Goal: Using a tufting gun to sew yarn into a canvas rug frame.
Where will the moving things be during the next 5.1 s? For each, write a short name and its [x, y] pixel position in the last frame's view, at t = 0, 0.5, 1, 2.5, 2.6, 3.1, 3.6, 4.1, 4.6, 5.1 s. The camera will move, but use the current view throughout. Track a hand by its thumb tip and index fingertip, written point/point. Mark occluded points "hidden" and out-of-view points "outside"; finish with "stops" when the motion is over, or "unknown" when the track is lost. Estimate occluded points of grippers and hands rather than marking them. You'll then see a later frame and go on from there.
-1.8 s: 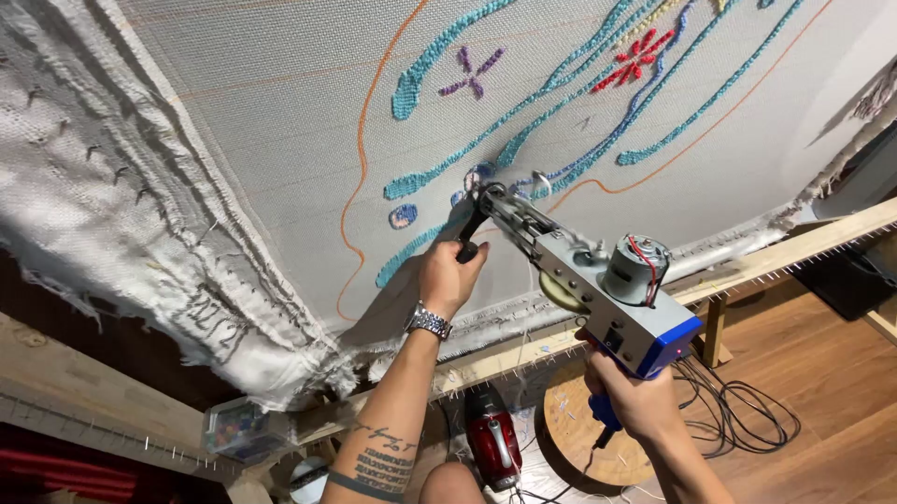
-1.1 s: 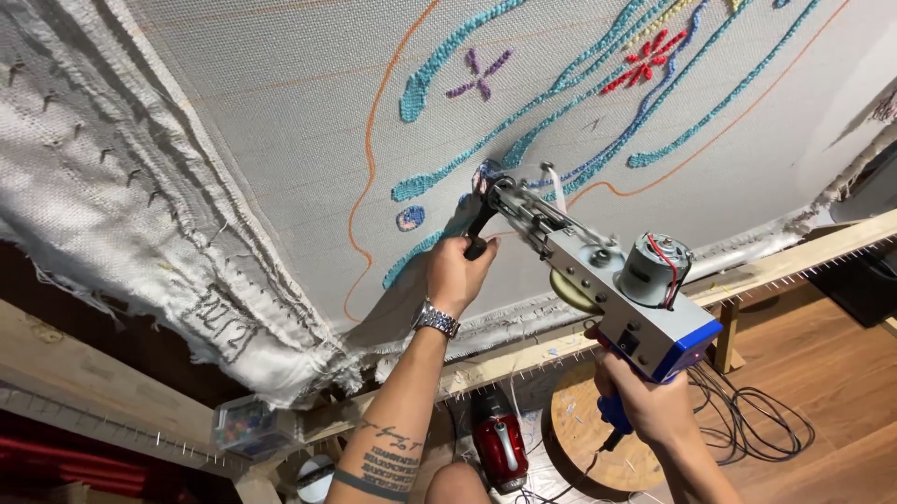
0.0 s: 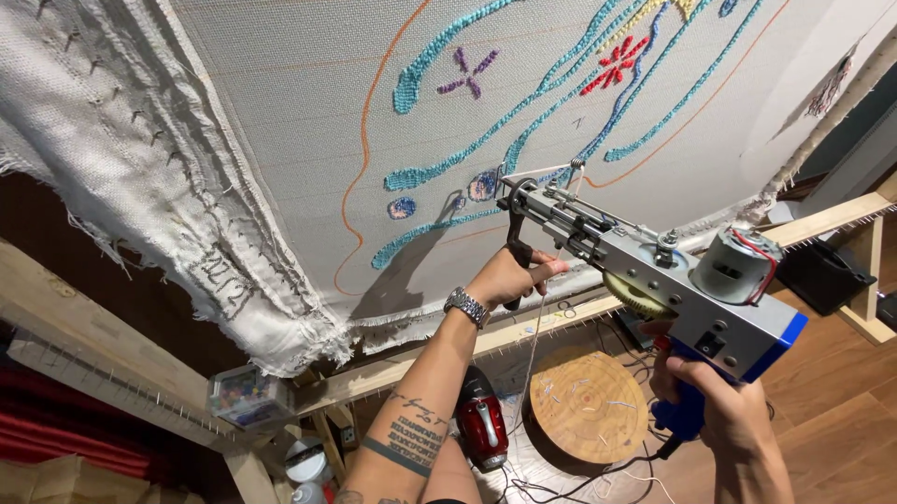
silver and blue tufting gun: [680, 297] [642, 293] [631, 282] [571, 257] [571, 257] [591, 259] [663, 297] [683, 309] [672, 308] [674, 306]
left hand: [568, 263]/[564, 274] [554, 280]/[541, 293] [548, 275]/[540, 283] [512, 219]/[504, 211] [511, 218]/[501, 209] [515, 221]/[510, 213] [555, 267]/[565, 271] [570, 279]/[569, 291] [553, 276]/[563, 275] [548, 279]/[563, 278]
right hand: [674, 359]/[650, 331] [643, 352]/[623, 334] [630, 340]/[615, 330] [560, 306]/[563, 315] [561, 303]/[559, 306] [579, 307]/[579, 310] [664, 360]/[652, 347] [681, 377]/[665, 360] [668, 370]/[655, 362] [671, 368]/[651, 346]

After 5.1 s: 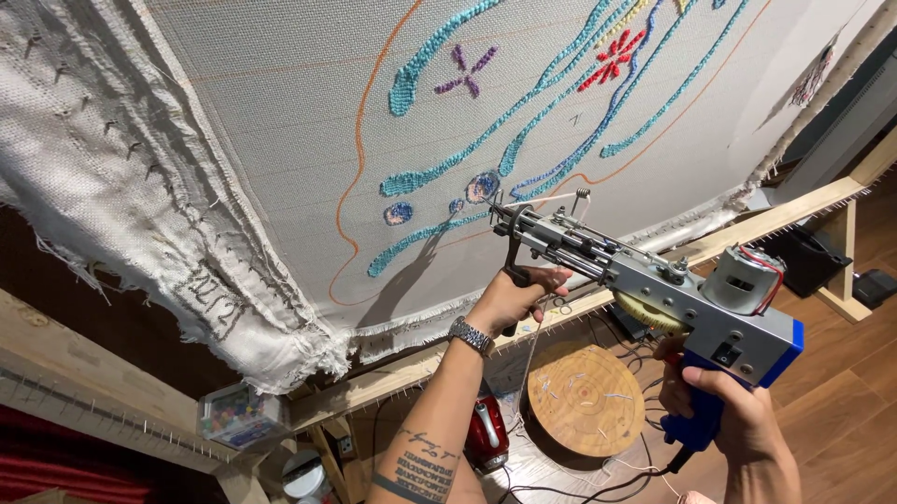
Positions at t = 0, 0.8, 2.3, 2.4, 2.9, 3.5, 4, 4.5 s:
silver and blue tufting gun: [687, 308] [684, 305] [577, 262] [579, 261] [587, 259] [595, 259] [682, 306] [708, 318]
left hand: [554, 284]/[569, 283] [540, 298]/[561, 296] [515, 235]/[512, 240] [514, 235]/[499, 214] [519, 223]/[514, 224] [525, 224]/[516, 219] [576, 265]/[582, 272] [551, 256]/[545, 252]
right hand: [688, 373]/[664, 350] [686, 370]/[663, 353] [573, 320]/[577, 330] [573, 317]/[564, 308] [579, 311]/[570, 298] [585, 317]/[587, 312] [684, 374]/[657, 340] [704, 393]/[670, 348]

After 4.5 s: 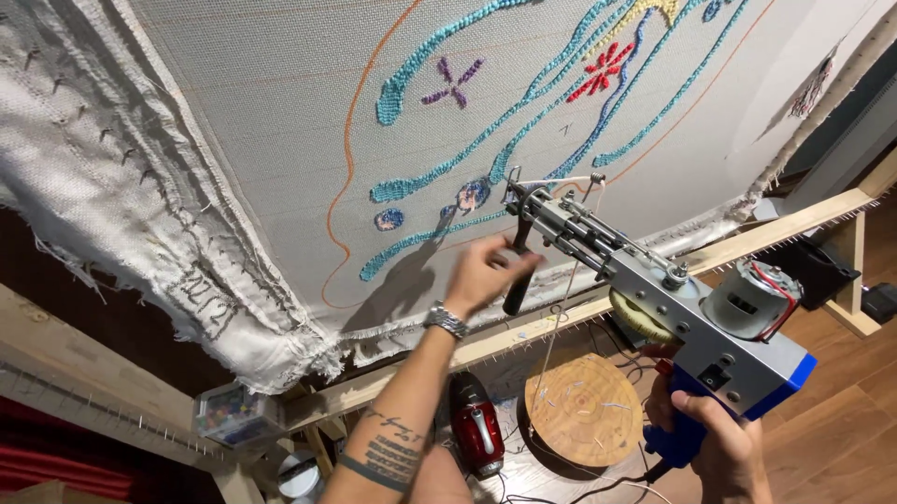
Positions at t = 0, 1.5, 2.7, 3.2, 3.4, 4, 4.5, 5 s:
silver and blue tufting gun: [687, 322] [694, 338] [661, 314] [675, 310] [677, 311] [678, 308] [651, 293] [640, 286]
left hand: [536, 258]/[532, 254] [475, 209]/[476, 207] [543, 289]/[546, 281] [543, 294]/[549, 285] [546, 296]/[551, 288] [553, 291]/[552, 286] [545, 270]/[543, 267] [540, 265]/[539, 261]
right hand: [680, 397]/[650, 352] [689, 410]/[669, 365] [649, 373]/[665, 389] [666, 376]/[641, 361] [670, 379]/[650, 371] [673, 375]/[639, 344] [645, 352]/[631, 339] [635, 345]/[625, 337]

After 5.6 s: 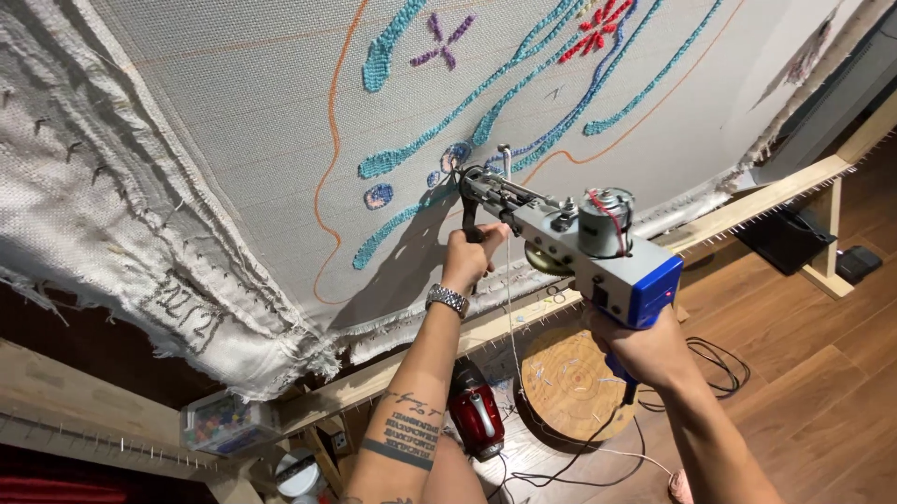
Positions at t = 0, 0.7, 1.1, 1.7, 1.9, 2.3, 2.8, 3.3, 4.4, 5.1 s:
silver and blue tufting gun: [586, 259] [583, 245] [592, 236] [595, 236] [603, 241] [674, 270] [710, 292] [679, 282] [678, 280] [656, 265]
left hand: [507, 228]/[502, 226] [501, 210]/[497, 213] [504, 204]/[499, 203] [505, 199]/[500, 199] [511, 208]/[500, 202] [560, 246]/[567, 259] [592, 260]/[588, 265] [567, 279]/[559, 282] [568, 269]/[568, 268] [562, 258]/[562, 255]
right hand: [590, 310]/[604, 330] [580, 301]/[584, 312] [585, 292]/[580, 293] [586, 290]/[580, 284] [597, 301]/[596, 290] [687, 346]/[670, 324] [724, 373]/[700, 341] [690, 360]/[651, 327] [689, 355]/[663, 340] [667, 342]/[637, 315]

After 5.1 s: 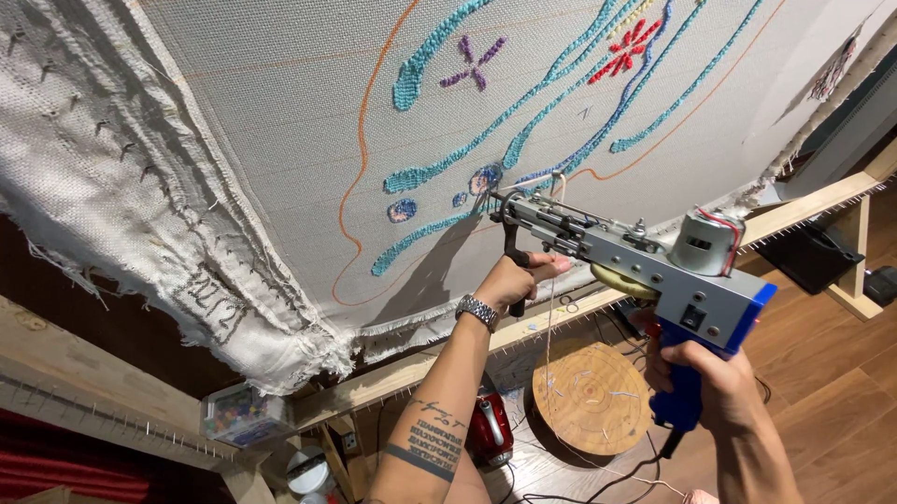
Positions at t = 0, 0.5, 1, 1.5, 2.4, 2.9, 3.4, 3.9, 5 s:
silver and blue tufting gun: [659, 277] [578, 267] [582, 260] [587, 259] [676, 297] [716, 316] [708, 308] [685, 297] [687, 291]
left hand: [567, 267]/[568, 264] [516, 234]/[511, 234] [514, 226]/[508, 223] [518, 217]/[514, 218] [582, 260]/[588, 266] [603, 276]/[604, 272] [586, 280]/[594, 272] [581, 280]/[580, 284] [577, 281]/[580, 285]
right hand: [665, 352]/[638, 324] [574, 330]/[583, 335] [576, 322]/[583, 332] [581, 322]/[575, 314] [686, 378]/[661, 331] [725, 402]/[685, 349] [713, 387]/[686, 347] [696, 375]/[663, 351] [702, 366]/[680, 342]

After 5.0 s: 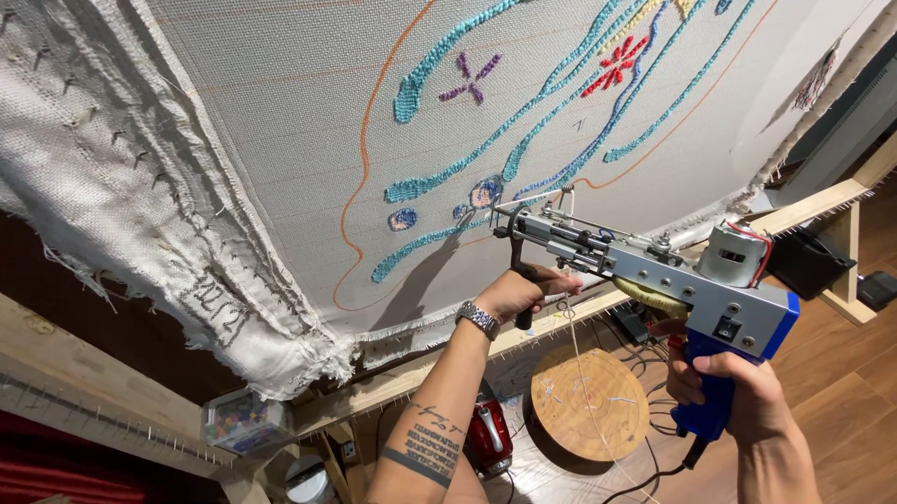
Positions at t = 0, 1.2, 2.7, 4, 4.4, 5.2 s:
silver and blue tufting gun: [684, 291] [618, 270] [597, 254] [712, 305] [706, 296] [699, 294]
left hand: [577, 282]/[580, 287] [550, 249]/[547, 256] [529, 221]/[533, 214] [593, 279]/[598, 281] [583, 300]/[580, 298] [588, 277]/[593, 273]
right hand: [700, 364]/[678, 342] [623, 344]/[608, 322] [598, 312]/[594, 304] [708, 372]/[701, 357] [704, 371]/[689, 355] [701, 371]/[710, 367]

